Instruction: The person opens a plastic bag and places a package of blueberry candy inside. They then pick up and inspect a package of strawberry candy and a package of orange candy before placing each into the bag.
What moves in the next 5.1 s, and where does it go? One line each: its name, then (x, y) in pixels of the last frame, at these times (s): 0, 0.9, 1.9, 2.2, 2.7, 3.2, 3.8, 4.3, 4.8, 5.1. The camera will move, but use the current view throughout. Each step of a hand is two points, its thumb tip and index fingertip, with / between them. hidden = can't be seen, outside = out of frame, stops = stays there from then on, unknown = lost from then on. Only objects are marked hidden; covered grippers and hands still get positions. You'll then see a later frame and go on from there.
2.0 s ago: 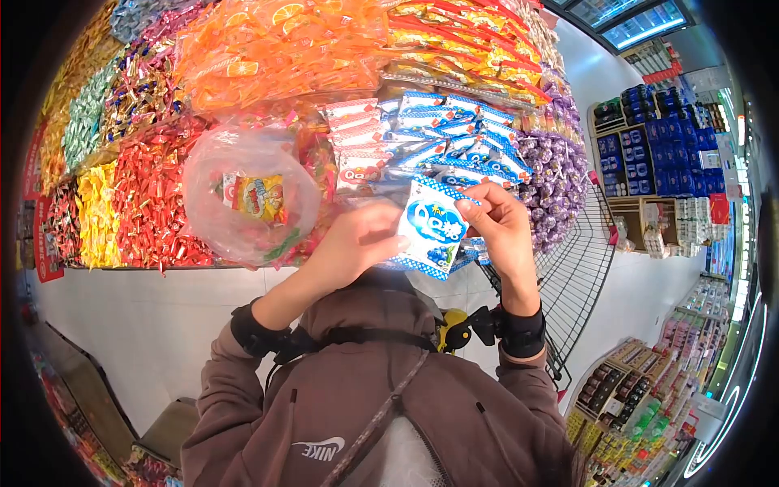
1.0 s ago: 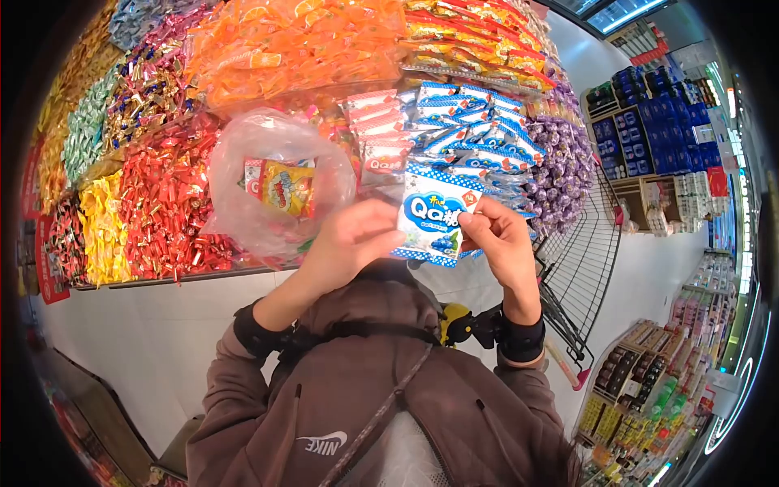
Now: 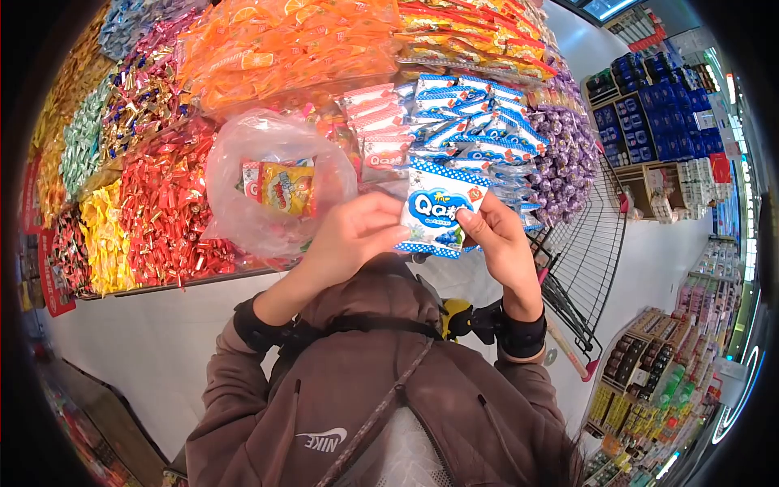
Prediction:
blue and white QQ candy packet: (439, 208) (425, 201) (421, 204) (441, 210) (454, 223) (444, 188) (474, 177) (451, 212) (442, 211) (455, 194)
left hand: (404, 229)/(408, 216) (383, 224)/(386, 210) (384, 224)/(391, 212) (405, 229)/(408, 218) (420, 239)/(422, 228) (412, 210)/(414, 200) (436, 229)/(449, 210) (416, 247)/(420, 226) (413, 231)/(420, 224) (424, 215)/(429, 214)
right hand: (462, 210)/(448, 193) (445, 202)/(431, 188) (442, 204)/(429, 184) (461, 213)/(448, 192) (477, 226)/(462, 205) (498, 213)/(493, 198) (477, 215)/(490, 173) (482, 204)/(472, 183) (499, 188)/(464, 182) (507, 169)/(475, 170)

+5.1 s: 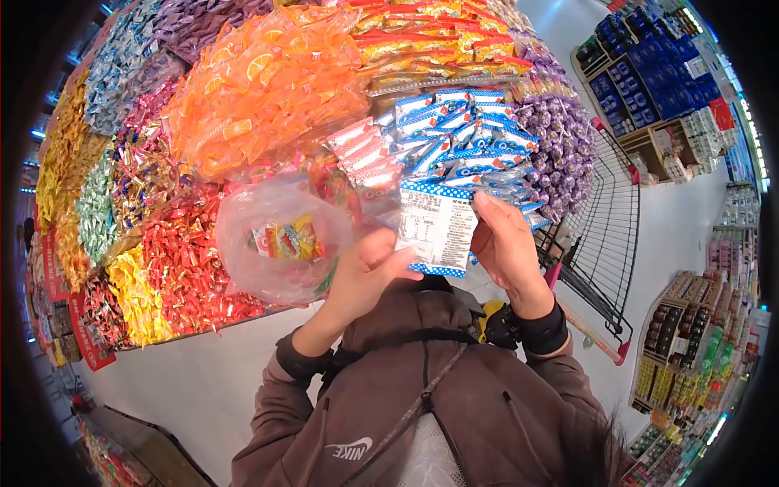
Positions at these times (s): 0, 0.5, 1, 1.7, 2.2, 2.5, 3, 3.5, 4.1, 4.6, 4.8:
blue and white QQ candy packet: (436, 228) (445, 219) (454, 221) (466, 217) (471, 213) (470, 212) (470, 212) (463, 197) (454, 196) (454, 219) (452, 220)
left hand: (410, 252)/(416, 249) (416, 247)/(418, 239) (424, 251)/(425, 240) (437, 246)/(436, 241) (438, 244)/(432, 242) (440, 243)/(437, 240) (437, 243)/(429, 246) (442, 243)/(459, 220) (435, 216)/(422, 198) (420, 237)/(426, 231) (419, 242)/(427, 232)
right hand: (481, 195)/(451, 200) (496, 181)/(458, 181) (506, 182)/(467, 180) (518, 182)/(478, 182) (522, 177)/(480, 176) (521, 177)/(481, 174) (520, 177)/(481, 177) (510, 171)/(474, 175) (488, 185)/(473, 169) (484, 192)/(465, 187) (484, 193)/(464, 188)

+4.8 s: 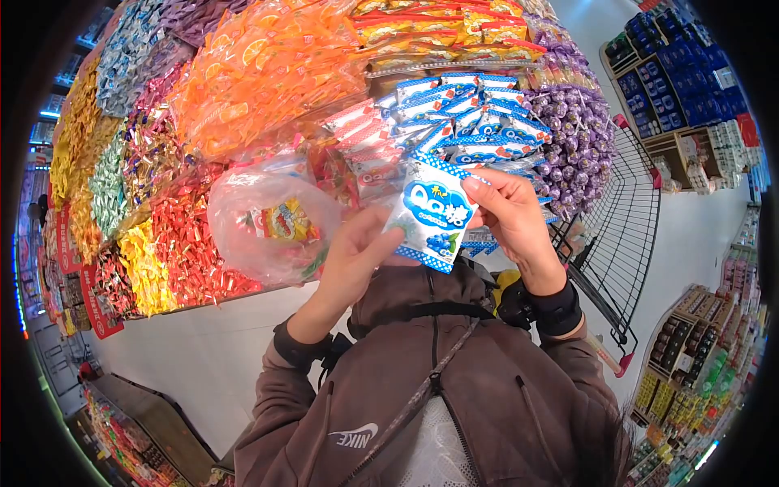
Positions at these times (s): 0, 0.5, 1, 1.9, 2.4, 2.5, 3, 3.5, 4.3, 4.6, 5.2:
blue and white QQ candy packet: (435, 211) (426, 254) (275, 223) (264, 219) (270, 202) (271, 198) (268, 175) (289, 191) (292, 200) stops
clear plastic bag: (275, 220) (275, 220) (267, 225) (264, 218) (277, 226) (280, 216) (254, 176) (288, 193) stops
left hand: (396, 231)/(408, 221) (380, 295)/(381, 267) (279, 284)/(280, 266) (299, 289)/(307, 268) (340, 240)/(310, 206) (349, 219)/(302, 177) (291, 150)/(235, 121) (338, 199)/(321, 166) (399, 200)/(401, 175) (397, 202)/(398, 177) (395, 208)/(398, 183)
right hand: (471, 183)/(452, 176) (436, 244)/(426, 229) (283, 243)/(273, 228) (277, 242)/(274, 232) (363, 257)/(350, 235) (395, 244)/(387, 224) (472, 188)/(470, 179) (497, 159)/(493, 148) (563, 51)/(568, 49) (562, 66)/(567, 62) (566, 61)/(575, 61)

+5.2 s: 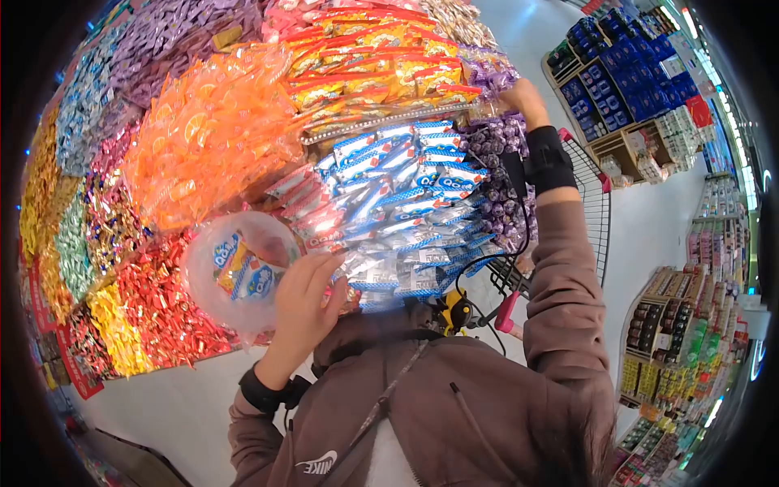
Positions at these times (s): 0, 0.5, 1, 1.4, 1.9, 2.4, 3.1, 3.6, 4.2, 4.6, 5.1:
purple wrapped candy stick: (497, 102) (442, 190) (419, 250) (434, 256) (437, 277) (438, 287) (431, 303) (430, 306) (423, 288) (423, 273) (423, 289)
left hand: (340, 280)/(339, 260) (361, 246)/(360, 221) (396, 268)/(397, 252) (410, 279)/(407, 275) (421, 309)/(412, 306) (425, 319)/(414, 316) (417, 333)/(405, 329) (417, 336)/(405, 331) (413, 329)/(399, 315) (390, 327)/(398, 308) (383, 318)/(383, 306)
right hand: (503, 93)/(513, 91) (471, 212)/(476, 201) (444, 246)/(442, 229) (457, 208)/(446, 215) (448, 218)/(442, 230) (445, 231)/(436, 241) (440, 256)/(429, 264) (443, 258)/(426, 255) (459, 244)/(445, 213) (467, 247)/(451, 220) (472, 261)/(454, 242)

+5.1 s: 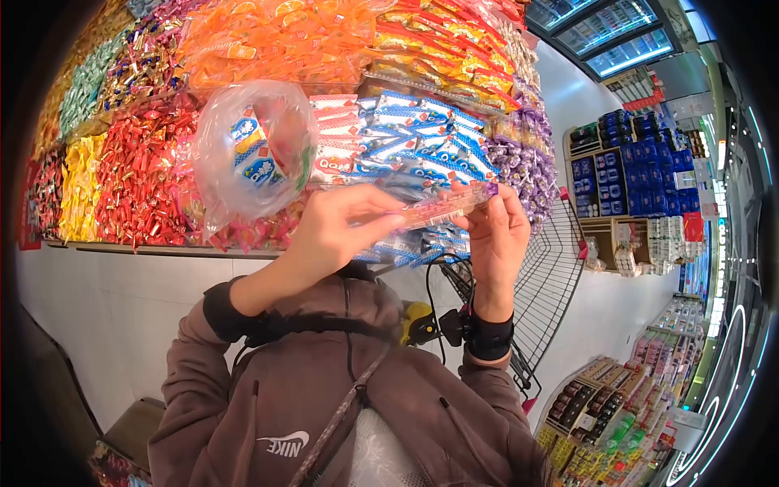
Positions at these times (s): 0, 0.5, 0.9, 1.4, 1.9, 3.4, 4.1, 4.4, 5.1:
purple wrapped candy stick: (443, 207) (445, 225) (441, 236) (411, 221) (433, 243) (427, 235) (381, 175) (269, 147) (237, 135)
left hand: (393, 222)/(398, 211) (396, 233)/(399, 229) (403, 260)/(406, 245) (398, 224)/(399, 213) (384, 226)/(390, 229) (380, 221)/(385, 223) (265, 169)/(228, 138) (232, 158)/(213, 145) (211, 137)/(218, 129)
right hand: (496, 196)/(483, 179) (502, 205)/(496, 209) (476, 209)/(477, 206) (457, 222)/(452, 208) (480, 241)/(473, 243) (474, 229)/(473, 238) (412, 184)/(418, 183) (281, 155)/(298, 151) (352, 124)/(344, 109)

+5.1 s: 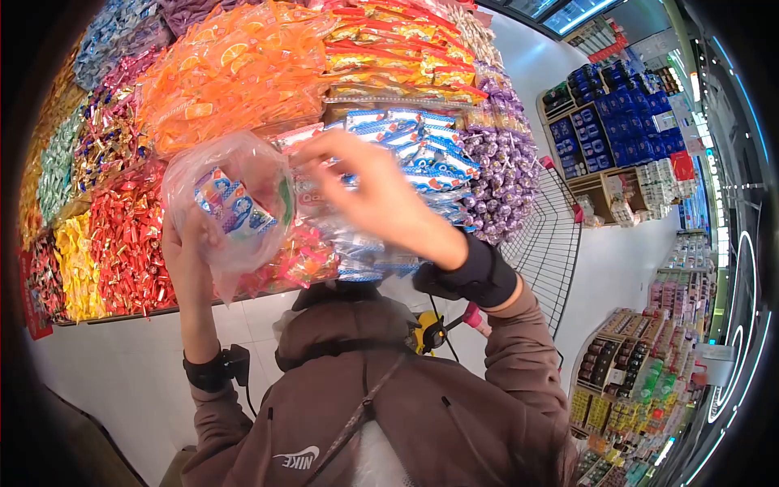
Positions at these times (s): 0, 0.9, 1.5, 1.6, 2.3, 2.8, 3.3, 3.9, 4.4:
clear plastic bag: (229, 205) (231, 203) (230, 206) (232, 205) (237, 202) (236, 208) (232, 210) (216, 220) (188, 187)
bunch of purple wrapped candy sticks: hidden hidden hidden (486, 91) (505, 80) (344, 191) (251, 208) (221, 218) (206, 188)
left hand: (192, 210)/(196, 200) (194, 209)/(195, 198) (194, 212)/(193, 200) (195, 211)/(194, 198) (201, 208)/(204, 195) (202, 217)/(202, 205) (204, 217)/(210, 222) (179, 231)/(191, 232) (124, 197)/(136, 199)
right hand: (323, 174)/(311, 161) (485, 101)/(490, 102) (477, 99)/(479, 103) (477, 101)/(482, 104) (499, 78)/(495, 70) (336, 191)/(310, 188) (240, 212)/(238, 215) (232, 211)/(226, 174) (218, 141)/(217, 157)

